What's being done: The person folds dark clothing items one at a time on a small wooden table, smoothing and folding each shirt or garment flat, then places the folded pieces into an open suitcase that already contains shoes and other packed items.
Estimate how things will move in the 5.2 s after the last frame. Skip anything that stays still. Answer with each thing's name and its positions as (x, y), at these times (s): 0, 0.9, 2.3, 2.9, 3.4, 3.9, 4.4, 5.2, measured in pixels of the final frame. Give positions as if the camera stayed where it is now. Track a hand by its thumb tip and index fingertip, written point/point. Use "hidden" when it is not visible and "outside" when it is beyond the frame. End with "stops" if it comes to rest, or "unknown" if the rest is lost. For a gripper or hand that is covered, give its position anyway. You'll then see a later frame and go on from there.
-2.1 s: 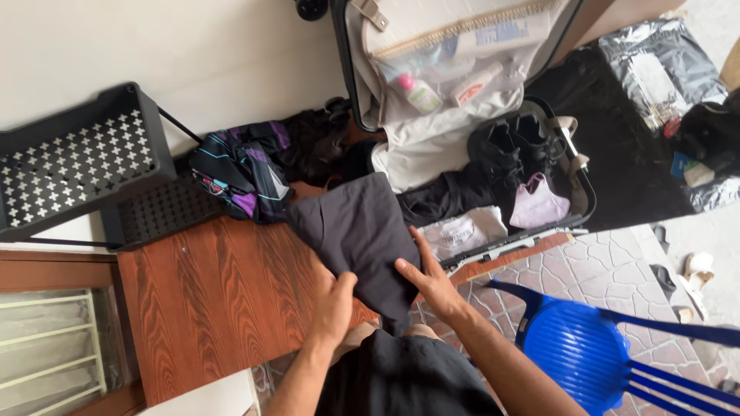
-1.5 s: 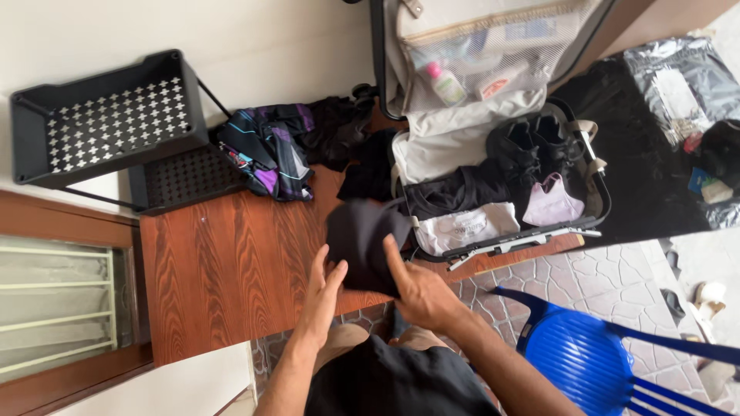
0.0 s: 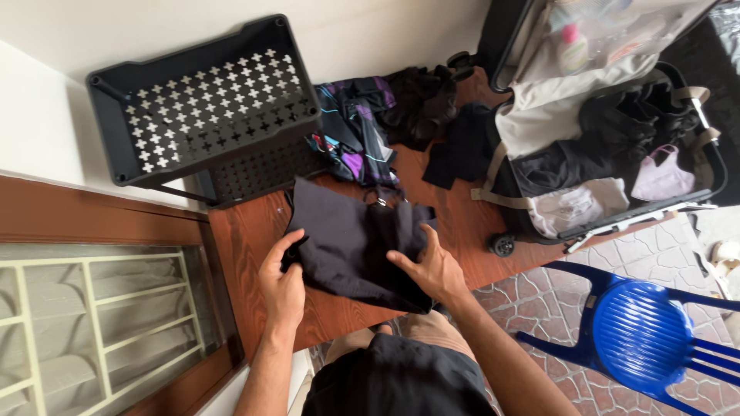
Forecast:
black drawstring shorts: (356, 248) (333, 262) (326, 268) (322, 265) (326, 265) (327, 265) (333, 266) (355, 260)
left hand: (298, 264)/(303, 232) (232, 307)/(221, 284) (297, 310)/(278, 281) (302, 315)/(284, 283) (303, 313)/(285, 282) (303, 313)/(287, 282) (312, 314)/(293, 283) (423, 248)/(441, 225)
right hand: (393, 255)/(427, 231) (445, 271)/(451, 264) (414, 255)/(448, 226) (427, 246)/(417, 216) (406, 256)/(402, 238) (398, 277)/(405, 244) (410, 265)/(412, 239) (465, 249)/(457, 244)

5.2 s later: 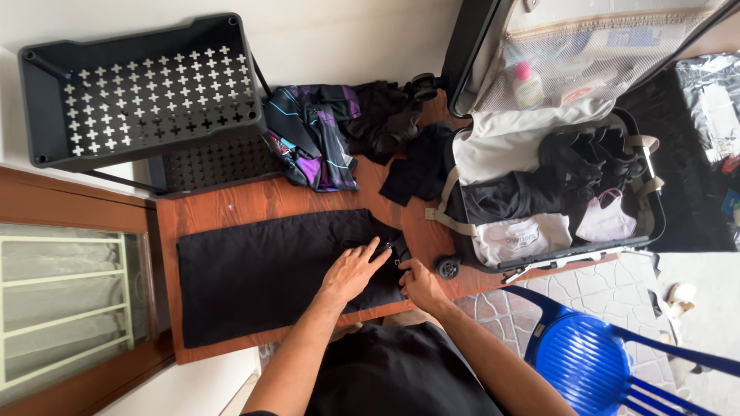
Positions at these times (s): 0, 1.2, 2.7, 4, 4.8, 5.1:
left hand: (364, 267)/(385, 246) (364, 272)/(370, 251) (401, 264)/(390, 235) (513, 161)/(526, 110) (506, 92)/(523, 43) (512, 88)/(526, 39)
right hand: (409, 273)/(402, 266) (406, 256)/(416, 249) (463, 242)/(467, 210) (558, 167)/(602, 111) (557, 90)/(595, 22) (557, 90)/(594, 22)

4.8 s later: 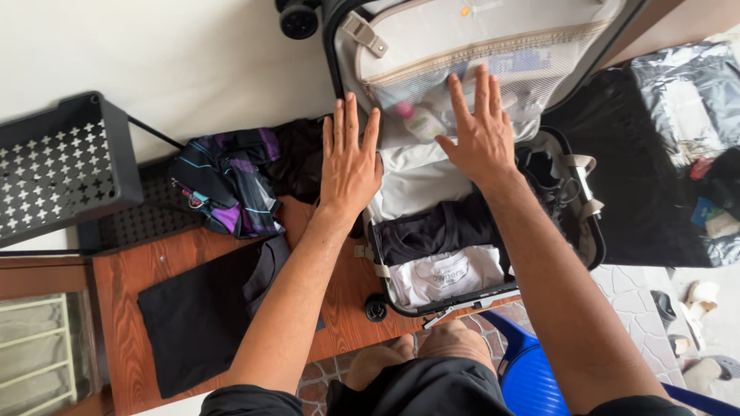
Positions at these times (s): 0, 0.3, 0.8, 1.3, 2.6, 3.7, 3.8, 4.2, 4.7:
left hand: (376, 153)/(375, 108) (379, 150)/(375, 105) (376, 137)/(363, 92) (361, 87)/(357, 84) (380, 81)/(368, 83) (411, 262)/(402, 233) (408, 262)/(402, 234) (420, 287)/(417, 245) (409, 273)/(411, 246)
right hand: (440, 142)/(456, 76) (438, 143)/(453, 77) (433, 133)/(447, 81) (394, 106)/(387, 82) (452, 125)/(457, 64) (451, 255)/(443, 217) (452, 256)/(444, 216) (472, 290)/(444, 247) (469, 284)/(440, 250)

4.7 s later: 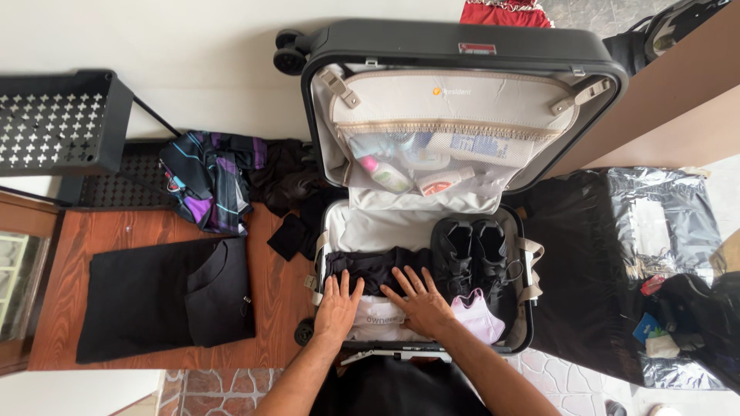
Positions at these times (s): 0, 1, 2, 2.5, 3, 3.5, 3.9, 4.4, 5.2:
black drawstring shorts: (168, 298) (168, 298) (168, 298) (165, 306) (185, 299) (200, 301) (196, 292) (195, 297) (212, 291)
left hand: (350, 302)/(360, 276) (353, 297)/(343, 253) (270, 314)/(247, 282) (255, 338)/(231, 294) (235, 330)/(238, 295) (223, 341)/(239, 308) (209, 346)/(221, 324) (191, 336)/(201, 323) (177, 327)/(188, 327)
right hand: (402, 327)/(383, 287) (444, 286)/(446, 238) (358, 324)/(353, 277) (354, 319)/(351, 279) (284, 300)/(276, 271) (271, 309)/(261, 296) (244, 323)/(257, 302) (245, 297)/(250, 280) (240, 281)/(269, 264)

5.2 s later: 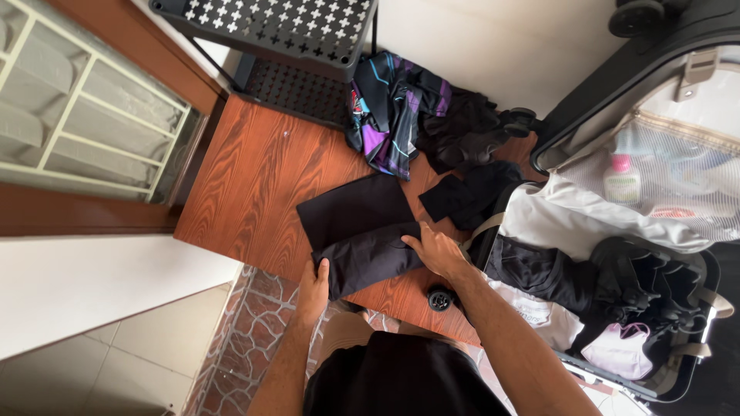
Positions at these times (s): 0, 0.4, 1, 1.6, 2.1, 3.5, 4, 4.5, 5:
black drawstring shorts: (360, 235) (367, 243) (365, 239) (369, 236) (377, 235) (411, 272) stops
left hand: (325, 260)/(324, 260) (335, 265)/(319, 258) (365, 278)/(353, 253) (366, 274)/(353, 247) (364, 270)/(359, 240) (419, 333)/(428, 302) (421, 349)/(427, 310) (425, 333)/(428, 293) (424, 331)/(425, 287)
right hand: (405, 239)/(424, 229) (408, 249)/(427, 243) (395, 281)/(394, 245) (398, 280)/(398, 242) (406, 295)/(401, 259) (542, 411)/(570, 381) (558, 410)/(571, 380) (549, 394)/(572, 373) (548, 389)/(568, 366)

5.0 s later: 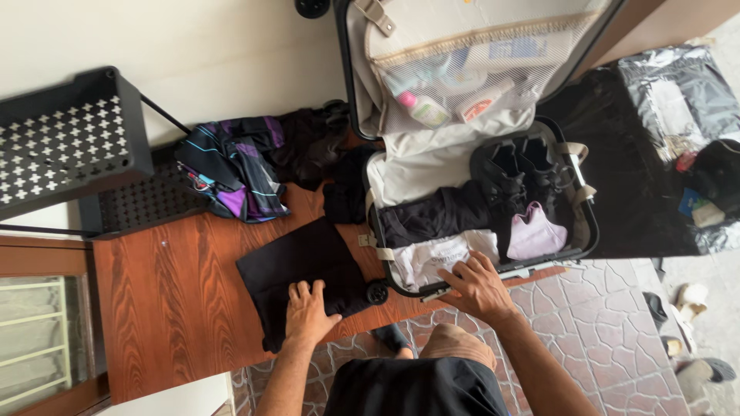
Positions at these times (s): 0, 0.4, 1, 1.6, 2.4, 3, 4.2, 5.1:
black drawstring shorts: (303, 277) (302, 275) (298, 276) (294, 270) (289, 257) (282, 264) (267, 256) (262, 268)
left hand: (339, 318)/(319, 283) (335, 303)/(317, 269) (334, 306)/(315, 269) (314, 304)/(304, 274) (270, 302)/(253, 289) (248, 265)/(231, 263) (263, 265)/(262, 238) (236, 305)/(241, 267)
right hand: (439, 300)/(441, 271) (416, 262)/(417, 226) (406, 249)/(403, 213) (339, 279)/(317, 256) (326, 247)/(335, 244) (320, 233)/(335, 232) (275, 263)/(279, 235) (299, 293)/(281, 257)

